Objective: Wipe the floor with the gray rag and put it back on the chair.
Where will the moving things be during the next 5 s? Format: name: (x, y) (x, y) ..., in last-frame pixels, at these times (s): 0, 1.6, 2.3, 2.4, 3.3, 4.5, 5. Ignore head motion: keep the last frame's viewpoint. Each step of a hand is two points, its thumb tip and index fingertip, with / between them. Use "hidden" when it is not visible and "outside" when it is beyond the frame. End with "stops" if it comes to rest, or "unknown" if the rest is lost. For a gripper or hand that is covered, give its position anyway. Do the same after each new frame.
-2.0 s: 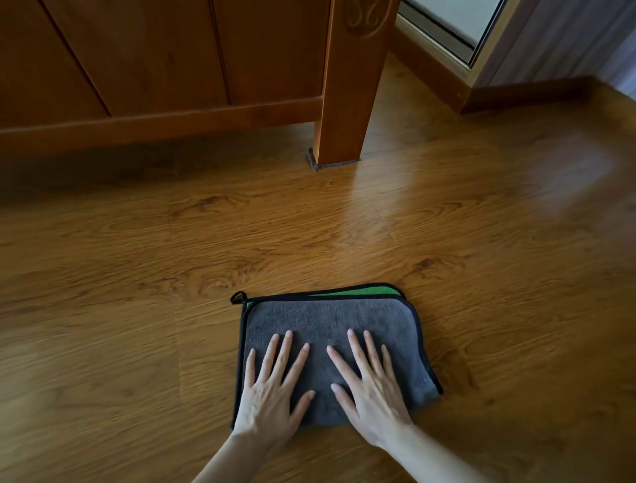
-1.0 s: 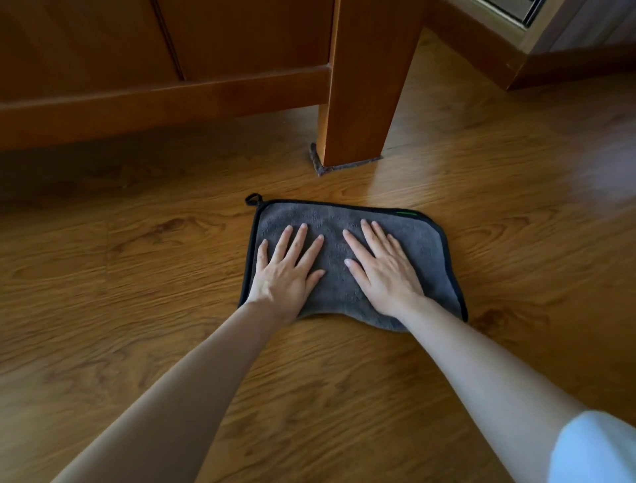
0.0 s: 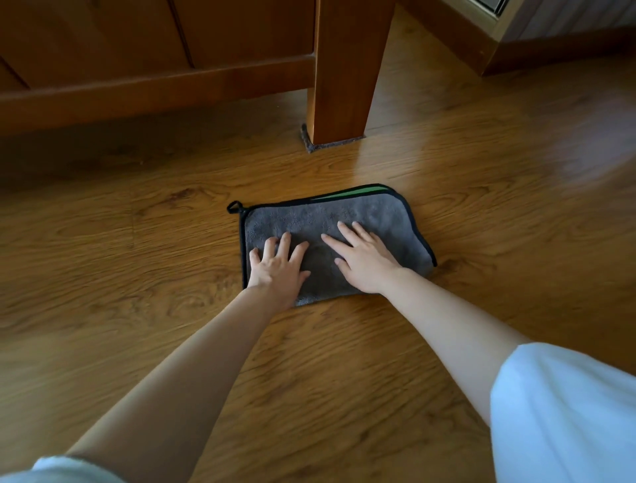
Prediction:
gray rag with green underside and black trim: (328, 242) outside (229, 300) (224, 280) (218, 207) (192, 412) outside
left hand: (308, 268)/(304, 236) outside (165, 316)/(176, 293) (166, 293)/(175, 265) (164, 218)/(172, 195) outside/(131, 458) unknown
right hand: (335, 256)/(323, 230) outside (229, 328)/(217, 308) (221, 303)/(212, 284) (209, 218)/(201, 205) (216, 461)/(170, 456) outside

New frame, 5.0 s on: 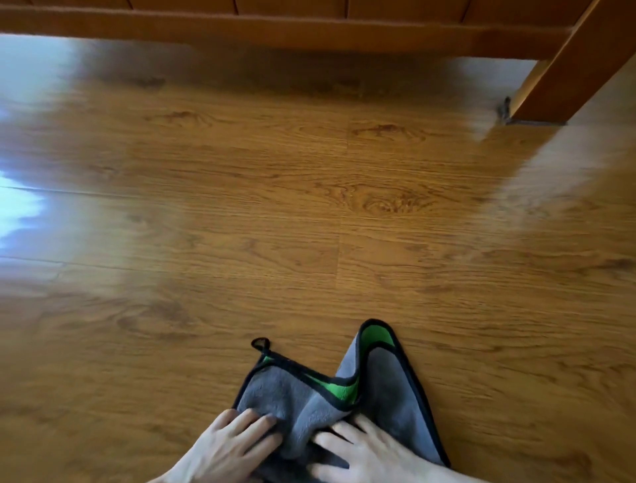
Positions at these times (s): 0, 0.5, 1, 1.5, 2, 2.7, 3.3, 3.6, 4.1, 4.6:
gray rag with green underside and black trim: (336, 414) (307, 324) (323, 197) (325, 155) (323, 151) (307, 230) (273, 376) (238, 398) (234, 286) (241, 198)
right hand: outside (309, 350)/(291, 346) (325, 209)/(309, 195) (321, 162)/(311, 151) (321, 159)/(308, 151) (315, 260)/(297, 248) (256, 422)/(236, 418) (233, 467)/(206, 436) (219, 310)/(211, 289) (227, 207)/(224, 194)

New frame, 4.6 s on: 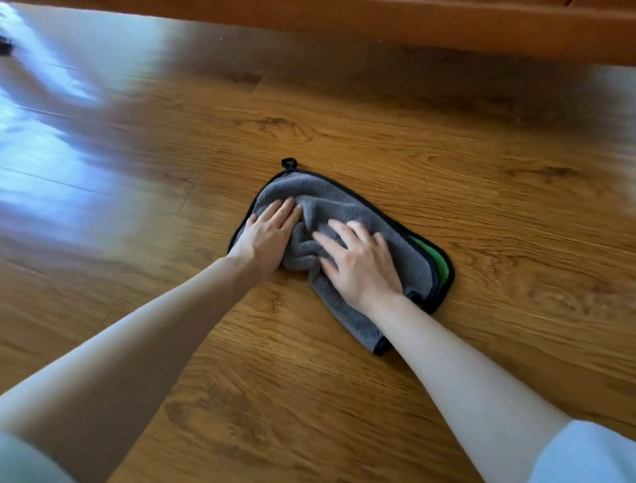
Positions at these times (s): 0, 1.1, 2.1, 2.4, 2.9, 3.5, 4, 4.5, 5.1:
gray rag with green underside and black trim: (340, 244) (347, 157) (334, 317) (324, 413) (313, 450) (298, 446) (199, 371) (164, 349) (167, 352)
left hand: (284, 239)/(296, 195) (300, 161)/(319, 116) (283, 324)/(295, 278) (252, 470)/(266, 398) outside (150, 482)/(192, 428) (58, 392)/(89, 363) (97, 358)/(115, 329) (112, 365)/(106, 328)
right hand: (322, 257)/(319, 235) (328, 162)/(329, 138) (322, 363)/(304, 316) outside/(285, 442) outside/(277, 478) outside/(235, 458) (211, 437)/(168, 393) (163, 372)/(119, 347) (172, 405)/(142, 345)

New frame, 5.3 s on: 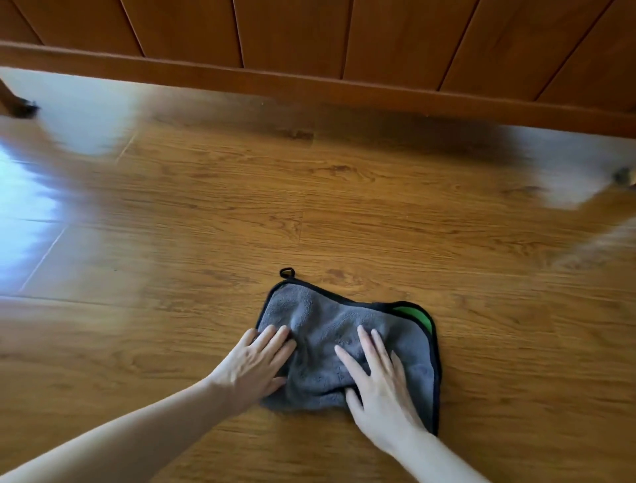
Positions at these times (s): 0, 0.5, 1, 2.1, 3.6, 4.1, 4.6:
gray rag with green underside and black trim: (345, 352) (357, 426) (362, 361) (371, 210) (329, 313) (280, 334) (227, 358)
left hand: (284, 385)/(288, 339) (297, 481)/(300, 445) (306, 364)/(310, 344) (335, 207)/(333, 202) (281, 347)/(293, 324) unknown
right hand: (345, 389)/(336, 343) (393, 456)/(360, 439) (382, 395)/(362, 363) (379, 217)/(373, 202) (351, 341)/(332, 324) unknown

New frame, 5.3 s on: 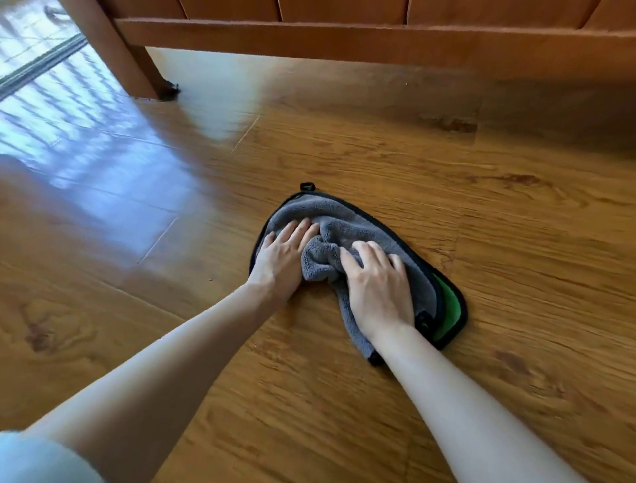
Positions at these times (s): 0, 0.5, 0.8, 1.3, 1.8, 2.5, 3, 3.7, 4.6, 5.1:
gray rag with green underside and black trim: (356, 263) (349, 194) (350, 194) (349, 246) (347, 339) outside outside outside outside (198, 430)
left hand: (313, 249)/(313, 213) (316, 187)/(311, 158) (305, 200)/(314, 159) (296, 247)/(306, 202) (283, 341)/(300, 291) outside outside outside outside (116, 441)/(136, 383)
right hand: (360, 275)/(349, 253) (351, 194)/(341, 183) (346, 206)/(338, 186) (364, 265)/(336, 237) (383, 375)/(340, 336) outside outside outside outside outside/(166, 438)

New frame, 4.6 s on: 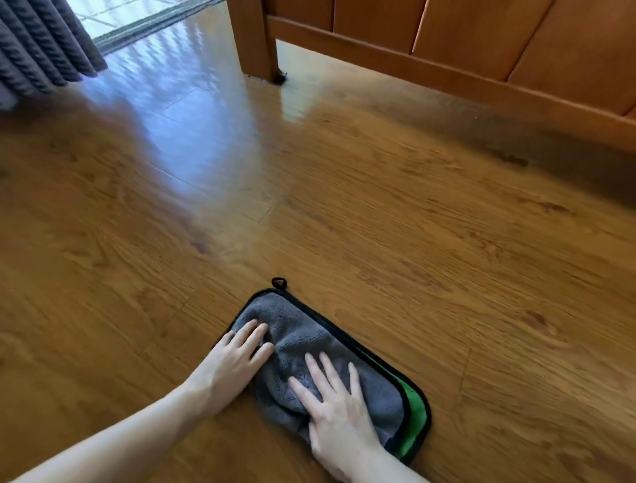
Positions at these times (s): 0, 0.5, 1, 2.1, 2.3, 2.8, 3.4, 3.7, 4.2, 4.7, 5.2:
gray rag with green underside and black trim: (323, 372) (320, 326) (338, 236) (342, 165) (342, 166) (340, 175) (339, 212) (346, 250) (358, 332) (363, 359) (371, 360)
left hand: (241, 381)/(263, 349) (255, 325)/(275, 289) (299, 218)/(310, 196) (305, 161)/(311, 140) (304, 162)/(311, 140) (293, 177)/(305, 150) (291, 223)/(302, 198) (292, 266)/(305, 237) (297, 370)/(305, 333) (284, 414)/(313, 357) (295, 407)/(328, 354)
right hand: (307, 432)/(291, 392) (302, 353)/(298, 326) (323, 241)/(320, 223) (329, 163)/(326, 153) (329, 166)/(326, 153) (328, 179)/(322, 164) (331, 224)/(321, 208) (339, 270)/(326, 250) (365, 372)/(336, 343) (390, 421)/(355, 374) (402, 388)/(372, 347)

